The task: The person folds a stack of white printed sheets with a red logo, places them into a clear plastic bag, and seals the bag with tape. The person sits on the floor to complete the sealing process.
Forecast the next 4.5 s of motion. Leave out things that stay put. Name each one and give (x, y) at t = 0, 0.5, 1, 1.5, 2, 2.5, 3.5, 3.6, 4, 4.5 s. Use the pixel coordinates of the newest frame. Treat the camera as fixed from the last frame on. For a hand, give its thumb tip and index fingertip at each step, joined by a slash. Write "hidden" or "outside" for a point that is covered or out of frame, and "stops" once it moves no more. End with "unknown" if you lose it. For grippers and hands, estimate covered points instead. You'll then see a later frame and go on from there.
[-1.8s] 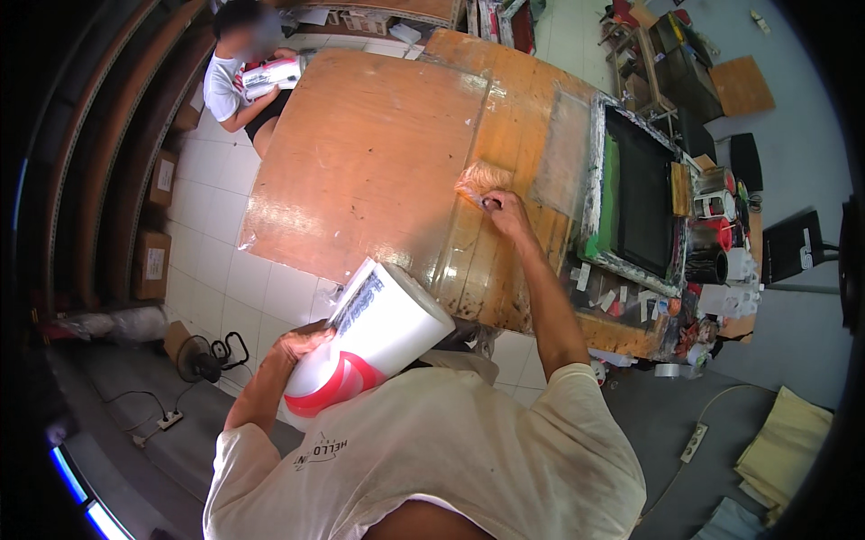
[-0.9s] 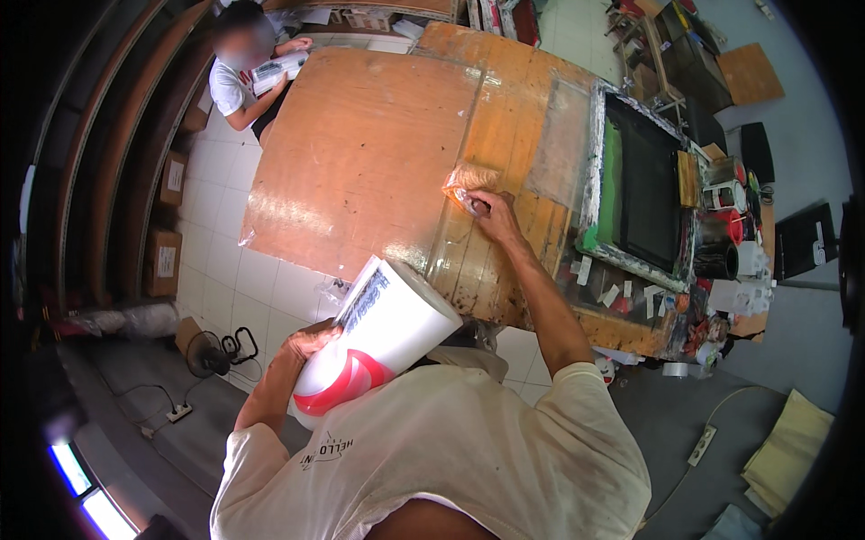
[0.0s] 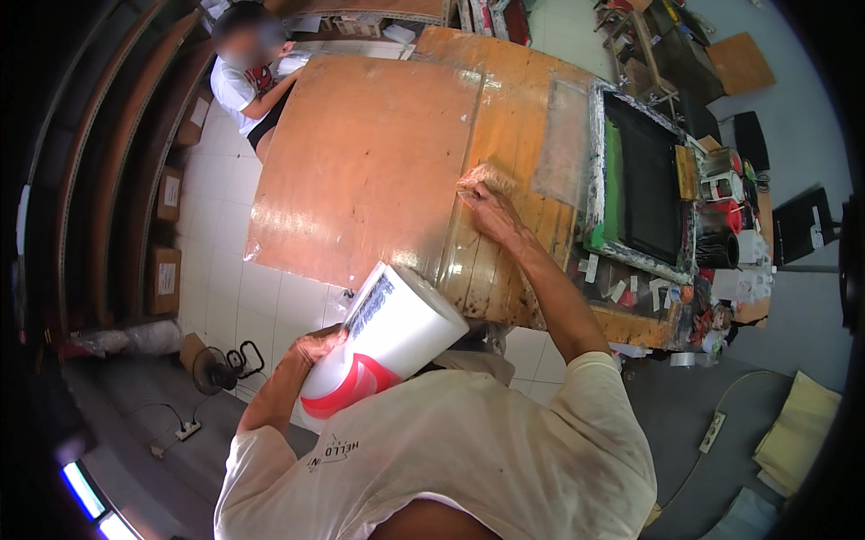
folded stack of white sheets with red logo: (383, 342) (359, 333) (361, 318) (355, 307) (356, 291) (357, 270) (353, 349) (353, 351) (343, 343) (285, 309)
small bag of orange rubber bands: (488, 180) (519, 186) (525, 185) (524, 181) (501, 204) stops
left hand: (342, 333)/(358, 333) (329, 313)/(349, 312) (334, 310)/(353, 309) (327, 307)/(348, 302) unknown
right hand: (477, 208)/(463, 199) (490, 192)/(492, 188) (504, 198)/(505, 190) (501, 192)/(502, 189) (535, 194)/(534, 190) (381, 263)/(389, 246) (425, 349)/(355, 298) (410, 417)/(330, 323) (447, 319)/(454, 312) (282, 288)/(300, 217)

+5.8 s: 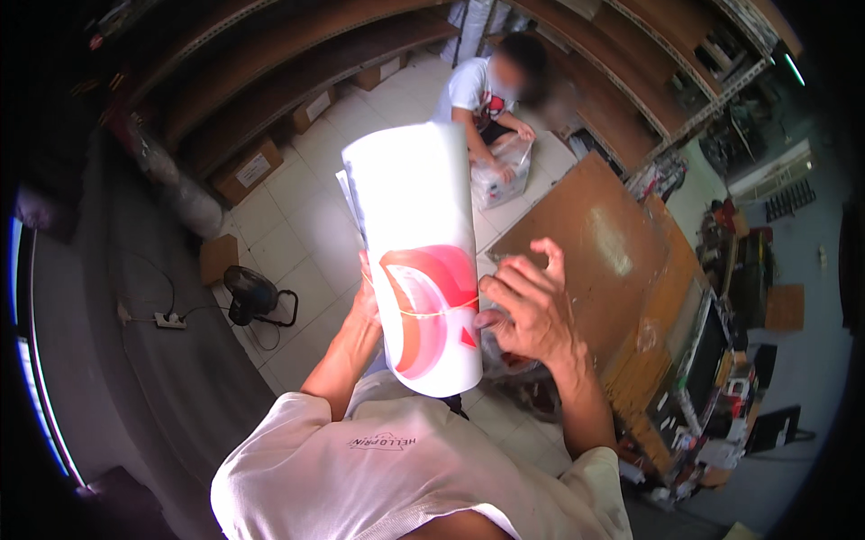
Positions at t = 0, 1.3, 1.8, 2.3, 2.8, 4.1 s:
folded stack of white sheets with red logo: (416, 259) (354, 220) (335, 172) (345, 131) (378, 123) (452, 142)
thin yellow rubber band: (435, 312) hidden (312, 134) (312, 93) (357, 76) (468, 119)
left hand: (370, 233)/(425, 228) (264, 188)/(271, 180) (271, 103)/(266, 98) (311, 63)/(323, 60) (389, 44)/(398, 56) (496, 111)/(489, 118)
right hand: (469, 316)/(494, 287) (349, 187)/(318, 186) (345, 119)/(323, 118) (355, 85)/(347, 92) (390, 71)/(394, 89) (482, 132)/(479, 151)

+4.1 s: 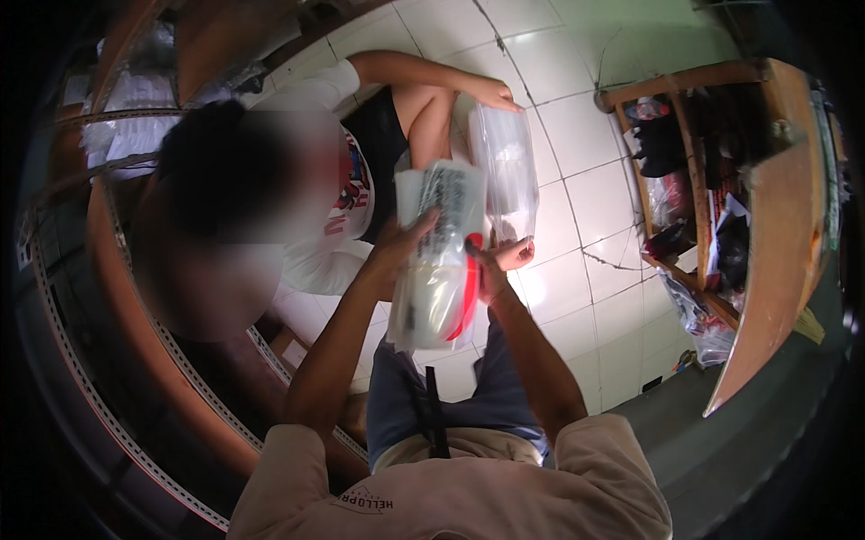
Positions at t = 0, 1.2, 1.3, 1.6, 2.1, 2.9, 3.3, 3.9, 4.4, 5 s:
folded stack of white sheets with red logo: (438, 256) (497, 179) (500, 177) (503, 179) (497, 174) (504, 157) (502, 172) stops
thin yellow rubber band: (435, 267) (495, 166) (498, 163) hidden hidden hidden hidden hidden hidden hidden
left hand: (438, 211)/(434, 211) (517, 94)/(495, 101) (517, 94)/(495, 99) (510, 118)/(489, 122) (515, 201)/(467, 174) (524, 236)/(499, 202) (453, 356)/(438, 321) (430, 364)/(410, 336) (572, 423)/(565, 398) (550, 380)/(533, 357)
right hand: (470, 240)/(484, 230) (503, 142)/(514, 147) (506, 140)/(516, 143) (549, 189)/(550, 186) (531, 240)/(533, 235) (536, 235)/(550, 219) (538, 367)/(554, 361) (494, 438)/(505, 436) (559, 448)/(564, 443) (584, 439)/(586, 436)

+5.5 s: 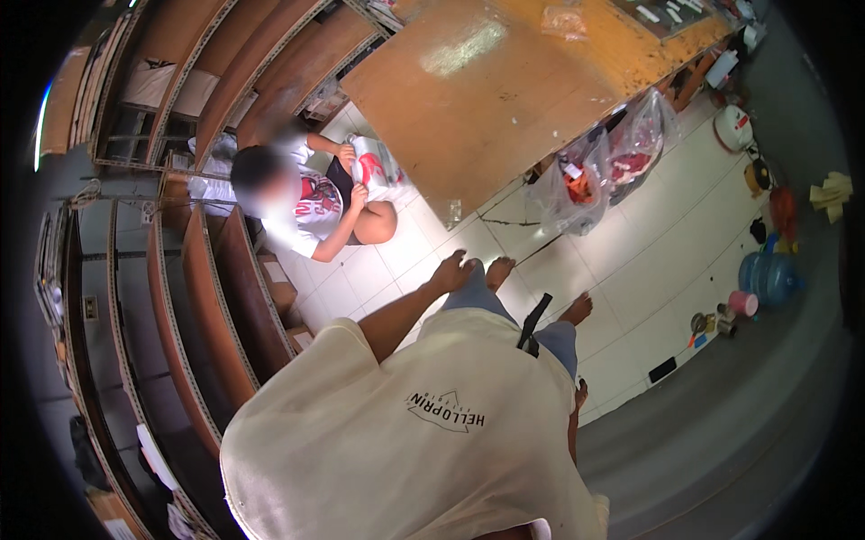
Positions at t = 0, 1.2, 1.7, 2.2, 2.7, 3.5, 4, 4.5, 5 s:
small bag of orange rubber bands: (564, 22) (564, 22) (564, 22) (564, 22) (564, 22) (534, 56) (543, 68) (608, 51) (650, 273)
white tape roll with green core: hidden hidden hidden hidden (751, 39) (751, 39) (751, 39) (747, 3) (632, 84)
left hand: (474, 263)/(463, 252) (524, 296)/(510, 297) (519, 314)/(507, 323) (725, 208)/(713, 185) unknown
right hand: (570, 377)/(583, 375) (639, 329)/(650, 320) (664, 302)/(670, 294) (696, 303)/(700, 301) (721, 303)/(719, 305) (713, 109)/(707, 98) (731, 28)/(731, 19) (747, 12)/(749, 8) (664, 93)/(656, 87)

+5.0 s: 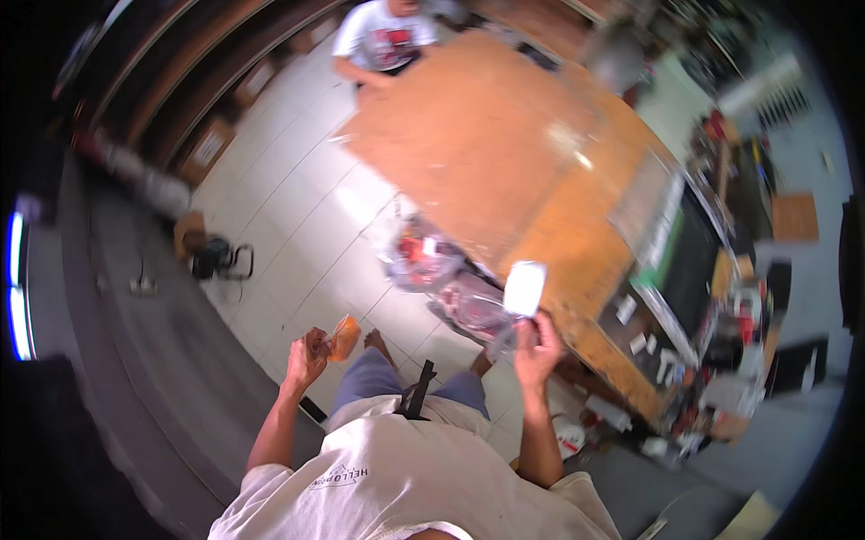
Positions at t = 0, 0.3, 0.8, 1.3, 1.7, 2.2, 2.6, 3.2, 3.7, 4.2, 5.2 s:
small bag of orange rubber bands: (343, 337) (270, 374) (214, 281) (229, 185) (219, 174) (213, 153) (231, 157) (226, 217) (265, 206) (289, 170) (471, 245)
white tape roll with green core: (524, 289) (349, 248) (260, 168) (253, 156) (240, 155) (232, 145) (246, 133) (418, 170) (531, 216) (511, 197) (511, 197)
left hand: (326, 346)/(324, 341) (265, 387)/(264, 384) (200, 276)/(189, 258) (233, 164)/(233, 159) (226, 159)/(230, 148) (222, 138)/(221, 138) (241, 133)/(243, 137) (225, 212)/(225, 218) (255, 213)/(253, 213) (287, 170)/(285, 179) (448, 246)/(456, 240)
right hand: (521, 324)/(524, 313) (354, 267)/(357, 258) (267, 183)/(263, 176) (262, 165)/(259, 155) (239, 169)/(241, 158) (231, 158)/(234, 152) (239, 141)/(244, 137) (411, 179)/(417, 182) (529, 220)/(538, 232) (334, 196)/(356, 188) (295, 273)/(315, 271)

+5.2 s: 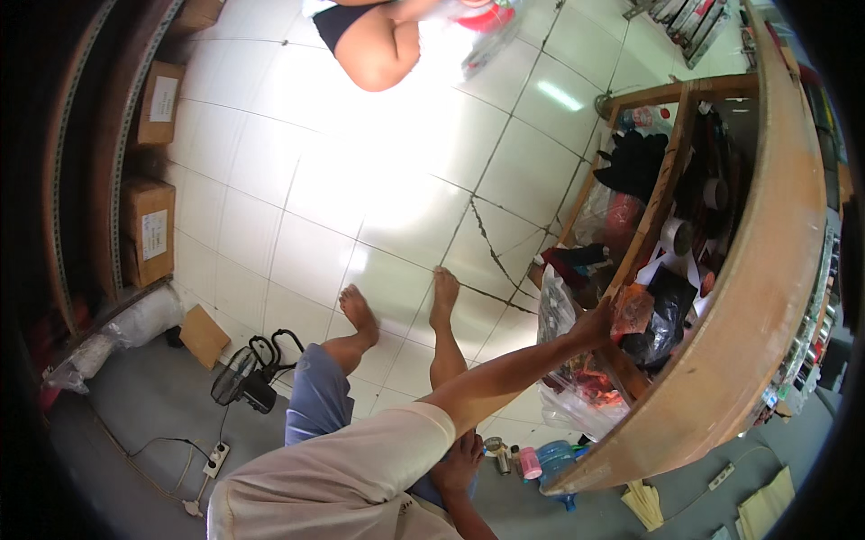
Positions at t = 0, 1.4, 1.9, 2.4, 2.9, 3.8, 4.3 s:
folded stack of white sheets with red logo: (484, 19) (484, 19) (484, 19) (484, 19) (484, 19) (484, 19) (472, 52)
clear plastic packing bag: (484, 30) (484, 30) (484, 30) (484, 30) (484, 30) (484, 30) (471, 45)
right hand: (432, 448)/(452, 428) (341, 348)/(359, 334) unknown

